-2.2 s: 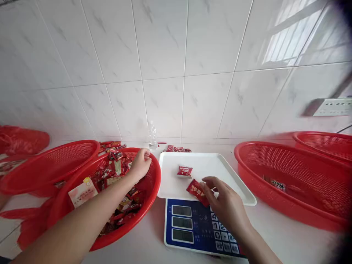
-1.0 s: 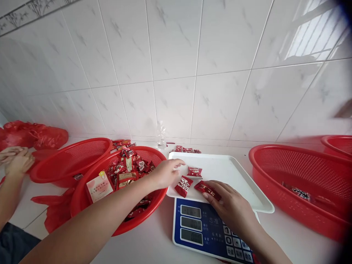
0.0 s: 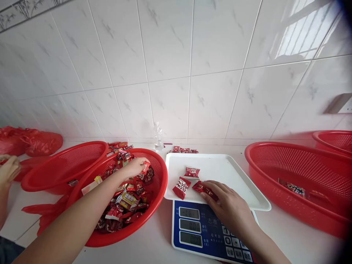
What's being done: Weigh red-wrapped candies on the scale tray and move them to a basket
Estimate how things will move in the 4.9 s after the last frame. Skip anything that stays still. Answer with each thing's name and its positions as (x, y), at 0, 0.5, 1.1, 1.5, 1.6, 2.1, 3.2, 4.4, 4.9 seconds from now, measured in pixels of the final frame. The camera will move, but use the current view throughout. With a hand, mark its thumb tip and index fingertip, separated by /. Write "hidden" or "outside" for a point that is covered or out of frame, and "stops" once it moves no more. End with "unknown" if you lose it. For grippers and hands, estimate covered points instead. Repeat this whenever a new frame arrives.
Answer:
long dark red candy: (204, 190) (204, 190) (204, 191) (204, 190) (204, 190) (206, 190) (205, 170) hidden hidden
small orange-red candy: (146, 166) (176, 173) (175, 174) (175, 174) (175, 174) hidden hidden hidden hidden
small dark red patterned candy: hidden hidden (150, 171) (152, 173) (155, 177) (180, 174) hidden hidden hidden
left hand: (146, 165)/(150, 166) (176, 172)/(180, 168) (149, 173)/(150, 169) (156, 179)/(153, 174) (155, 179)/(153, 175) (181, 169)/(179, 160) (205, 175)/(206, 172) (149, 216)/(158, 197) (149, 168)/(146, 171)
right hand: (203, 191)/(200, 184) (204, 191)/(200, 185) (203, 192)/(199, 183) (203, 191)/(199, 183) (203, 192)/(199, 183) (207, 189)/(202, 181) (219, 181)/(213, 173) (213, 186)/(209, 179) (213, 188)/(208, 181)

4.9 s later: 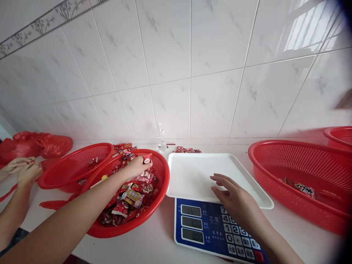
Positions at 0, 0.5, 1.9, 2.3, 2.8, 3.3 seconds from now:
small red candy with white round logo: (147, 159) (181, 151) (194, 165) stops
dark red nougat candy with white label: hidden hidden hidden (171, 169) (212, 179) (207, 163)
left hand: (152, 167)/(149, 170) (182, 156)/(183, 157) unknown
right hand: (214, 185)/(209, 179) (215, 186)/(209, 180) (208, 192)/(203, 186) (210, 187)/(203, 181) (225, 177)/(223, 199) (219, 172)/(206, 159)

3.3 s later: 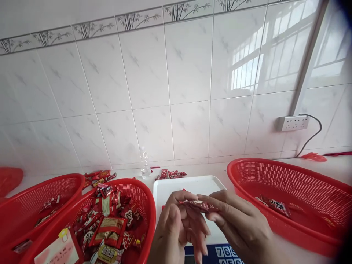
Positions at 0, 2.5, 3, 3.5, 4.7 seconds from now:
dark red nougat candy with white label: (197, 205) (194, 204) (197, 203) (202, 204) (175, 207)
right hand: (211, 215)/(195, 199) (208, 217)/(207, 233) (209, 221)/(209, 239) (210, 227)/(214, 249) (192, 217)/(183, 207)

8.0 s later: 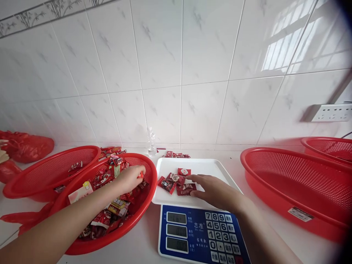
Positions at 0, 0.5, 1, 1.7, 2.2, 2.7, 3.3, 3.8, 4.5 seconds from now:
red candy with gold print: (141, 175) (178, 179) (178, 181) (178, 181) (178, 181) (178, 181) (178, 181) (177, 182) hidden
left hand: (140, 179)/(143, 179) (175, 186)/(179, 169) (144, 173)/(146, 173) (136, 186)/(137, 186) (134, 182)/(137, 182) (132, 187)/(138, 182) (161, 169)/(160, 166) (167, 217)/(172, 209) (163, 230)/(169, 228)
right hand: (193, 191)/(185, 178) (196, 193)/(187, 178) (191, 189)/(181, 173) (190, 189)/(182, 177) (190, 190)/(182, 177) (190, 190)/(182, 175) (194, 186)/(187, 175) (174, 198)/(173, 170) (178, 174)/(178, 172)

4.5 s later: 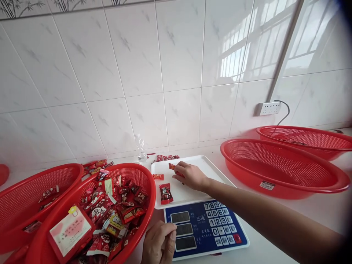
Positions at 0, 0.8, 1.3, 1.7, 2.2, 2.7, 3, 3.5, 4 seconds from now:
left hand: (173, 233)/(177, 229) (175, 232)/(180, 231) (174, 231)/(179, 230) (175, 232)/(180, 230) (178, 234)/(183, 233) (167, 232)/(175, 228) (129, 199)/(129, 186) (145, 194)/(145, 188) unknown

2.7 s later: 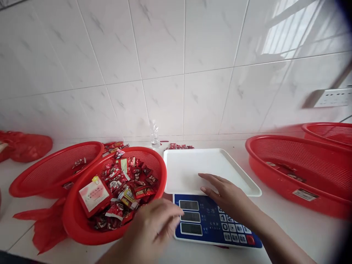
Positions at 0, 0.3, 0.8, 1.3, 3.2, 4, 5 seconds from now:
left hand: (174, 216)/(183, 214) (141, 179)/(141, 168) (156, 177)/(156, 172) unknown

